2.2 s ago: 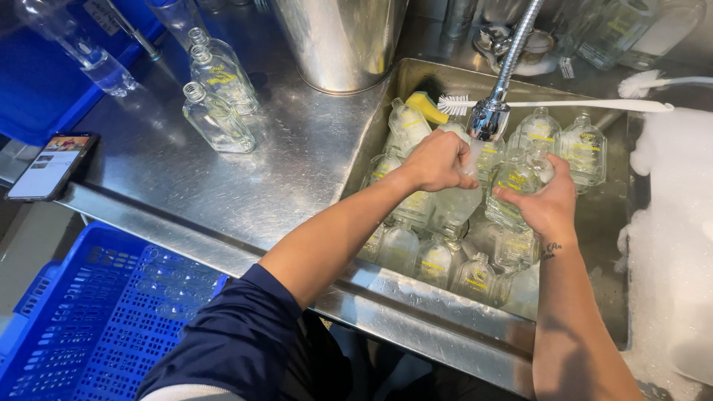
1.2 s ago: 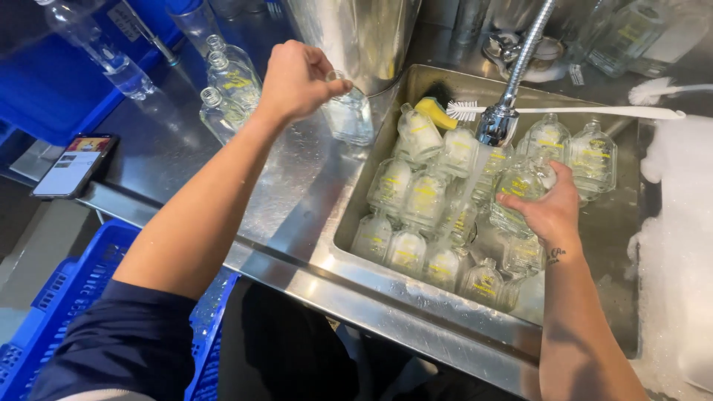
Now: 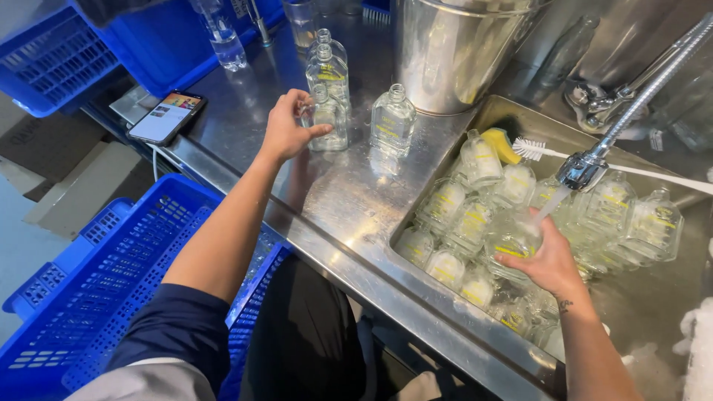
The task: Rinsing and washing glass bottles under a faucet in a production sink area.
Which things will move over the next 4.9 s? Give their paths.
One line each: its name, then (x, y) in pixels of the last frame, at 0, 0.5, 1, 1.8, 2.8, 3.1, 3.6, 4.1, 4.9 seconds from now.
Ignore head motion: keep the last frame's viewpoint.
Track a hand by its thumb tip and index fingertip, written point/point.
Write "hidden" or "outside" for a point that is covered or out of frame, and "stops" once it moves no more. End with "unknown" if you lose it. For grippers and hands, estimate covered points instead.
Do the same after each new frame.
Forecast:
clear glass flask bottle with yellow print: (326, 120) (470, 219) (505, 232) (511, 233) (512, 233) (511, 233) (515, 240) (488, 215) (377, 144)
pair of clear glass flask bottles with yellow print: (514, 241) (568, 236) (596, 238) (590, 235) (590, 234) (589, 233) (600, 235) (594, 233) (521, 240)
left hand: (331, 128)/(309, 108) (472, 232)/(477, 199) (508, 239)/(513, 213) (515, 243)/(524, 216) (514, 242)/(524, 215) (513, 244)/(523, 215) (533, 193)/(530, 199) (505, 240)/(505, 202) (381, 157)/(364, 108)
right hand: (497, 256)/(531, 209) (545, 241)/(603, 216) (573, 233)/(645, 223) (567, 231)/(638, 222) (563, 231)/(636, 219) (564, 231)/(635, 219) (572, 231)/(648, 224) (569, 230)/(641, 219) (513, 263)/(538, 224)

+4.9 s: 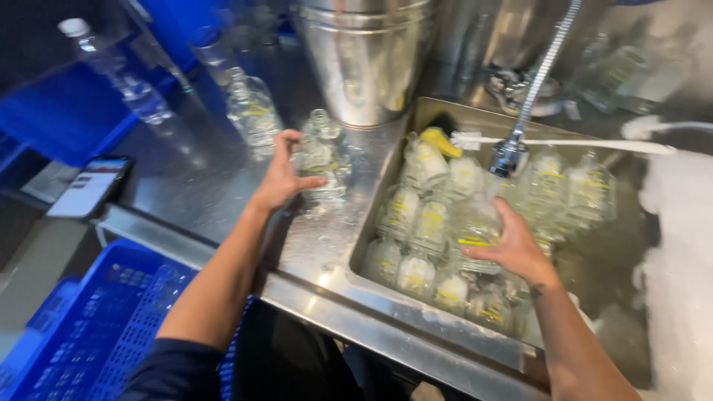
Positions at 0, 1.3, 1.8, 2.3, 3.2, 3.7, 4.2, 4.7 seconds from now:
clear glass flask bottle with yellow print: (326, 145) (434, 187) (416, 175) (418, 174) (409, 156) (467, 220) (474, 228) (468, 210)
clear glass flask bottle with yellow print: (319, 169) (426, 204) (413, 194) (415, 193) (410, 176) (457, 228) (465, 238) (456, 221)
pair of clear glass flask bottles with yellow print: (478, 231) (487, 228) (484, 225) (484, 224) (482, 227) (546, 234) (578, 252) (604, 271)
left hand: (325, 182)/(297, 138) (440, 224)/(422, 161) (431, 204)/(404, 152) (433, 208)/(408, 153) (427, 191)/(390, 134) (465, 258)/(460, 204) (454, 251)/(479, 221) (463, 236)/(491, 230)
right hand: (476, 254)/(490, 212) (469, 247)/(487, 199) (472, 237)/(506, 200) (474, 235)/(507, 196) (510, 193)/(502, 208) (595, 216)/(561, 216) (628, 236)/(591, 223) (668, 262)/(641, 251)

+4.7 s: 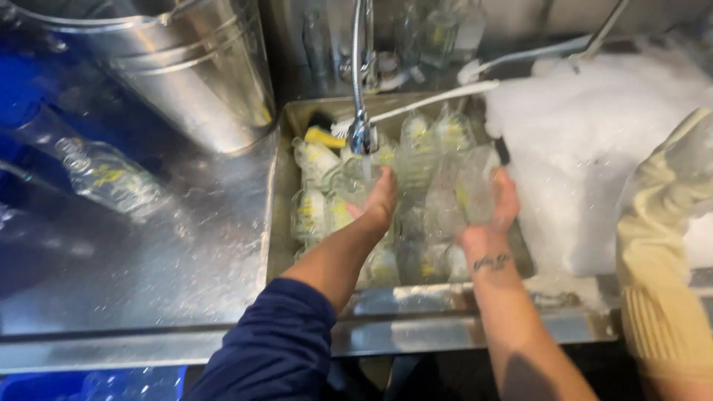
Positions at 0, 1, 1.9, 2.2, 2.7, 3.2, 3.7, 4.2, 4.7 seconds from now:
clear glass flask bottle with yellow print: (359, 184) (358, 210) (299, 151) (288, 139) (289, 123) (282, 107) (290, 96) (206, 173) (120, 213)
clear glass flask bottle with yellow print: (352, 198) (347, 220) (280, 160) (269, 148) (267, 130) (260, 117) (267, 107) (196, 194) (114, 232)
pair of clear glass flask bottles with yellow print: (463, 192) (465, 189) (458, 182) (452, 184) (454, 186) (456, 180) (456, 183) (417, 188) (378, 203)
left hand: (362, 208)/(384, 193) (363, 211)/(364, 206) (315, 196)/(322, 180) (311, 184)/(313, 168) (310, 196)/(315, 165) (309, 182)/(310, 154) (314, 176)/(318, 145) (176, 210)/(213, 147) (138, 232)/(66, 204)
right hand: (498, 165)/(481, 164) (504, 156)/(472, 155) (491, 183)/(460, 181) (486, 185)/(455, 185) (488, 186)/(459, 194) (489, 183)/(456, 193) (491, 186)/(458, 189) (422, 175)/(431, 168) (378, 235)/(373, 174)

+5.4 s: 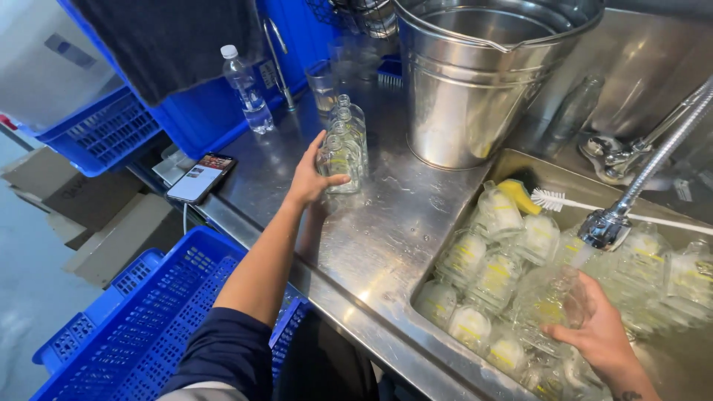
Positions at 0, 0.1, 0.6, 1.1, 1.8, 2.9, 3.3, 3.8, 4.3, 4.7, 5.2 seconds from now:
clear glass flask bottle with yellow print: (340, 169) (340, 168) (353, 159) stops
pair of clear glass flask bottles with yellow print: (548, 306) (549, 305) (548, 297) (556, 294) (558, 286) (548, 288) (546, 284) (546, 283) (540, 276) stops
pair of soapy glass flask bottles: hidden hidden hidden outside outside outside outside (618, 399) (693, 311) (712, 299) outside
left hand: (350, 180)/(325, 132) (350, 178)/(314, 131) (538, 340)/(540, 253) (566, 345)/(564, 260) (561, 330)/(558, 262) (543, 328)/(550, 265) (541, 325)/(546, 263) (545, 324)/(547, 261) (540, 310)/(526, 252) stops
right hand: (542, 325)/(568, 272) (541, 325)/(570, 269) (535, 316)/(562, 264) (533, 319)/(568, 266) (596, 400)/(621, 364) outside outside (617, 400)/(629, 383) outside/(700, 304) (703, 305)/outside outside

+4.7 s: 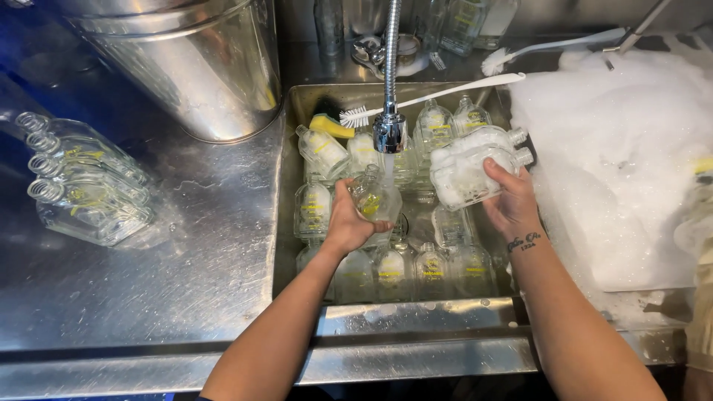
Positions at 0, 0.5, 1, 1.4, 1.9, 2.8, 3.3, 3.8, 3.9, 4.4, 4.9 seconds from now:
pair of clear glass flask bottles with yellow print: (375, 199) (378, 201) (379, 200) (377, 200) (378, 201) (379, 201) (328, 167) (314, 142) (317, 136) (322, 120) (326, 117)
pair of soapy glass flask bottles: (476, 167) (475, 164) (454, 180) (452, 184) (469, 178) (474, 183) (394, 214) (417, 227) (412, 226) (426, 228) (432, 231)
left hand: (391, 226)/(357, 183) (394, 229)/(361, 183) (392, 228)/(359, 183) (393, 226)/(360, 182) (393, 228)/(360, 184) (391, 230)/(360, 180) (294, 192)/(336, 148) (308, 154)/(341, 130) (311, 148)/(343, 123) (331, 152)/(363, 114) (335, 150)/(364, 115)
right hand: (481, 157)/(490, 138) (499, 150)/(488, 141) (492, 157)/(462, 147) (504, 160)/(465, 138) (523, 152)/(482, 135) (485, 146)/(463, 148) (375, 166)/(363, 174) (378, 233)/(396, 169) (379, 233)/(393, 174) (381, 235)/(392, 174) (383, 234)/(399, 172)

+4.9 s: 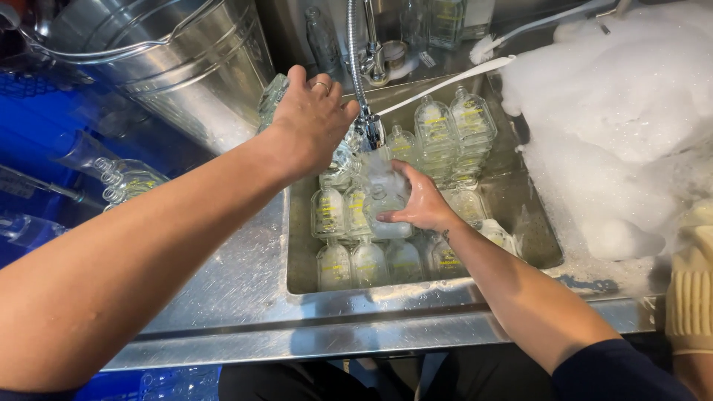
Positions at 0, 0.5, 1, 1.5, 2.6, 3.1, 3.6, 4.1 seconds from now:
pair of clear glass flask bottles with yellow print: (306, 120) (304, 119) (305, 114) (303, 111) (292, 100) (291, 90) (285, 81) (273, 145)
left hand: (317, 147)/(341, 114) (319, 146)/(339, 114) (326, 142)/(341, 112) (327, 137)/(341, 109) (332, 141)/(347, 105) (278, 128)/(359, 107) (331, 141)/(358, 107) (292, 179)/(246, 117)

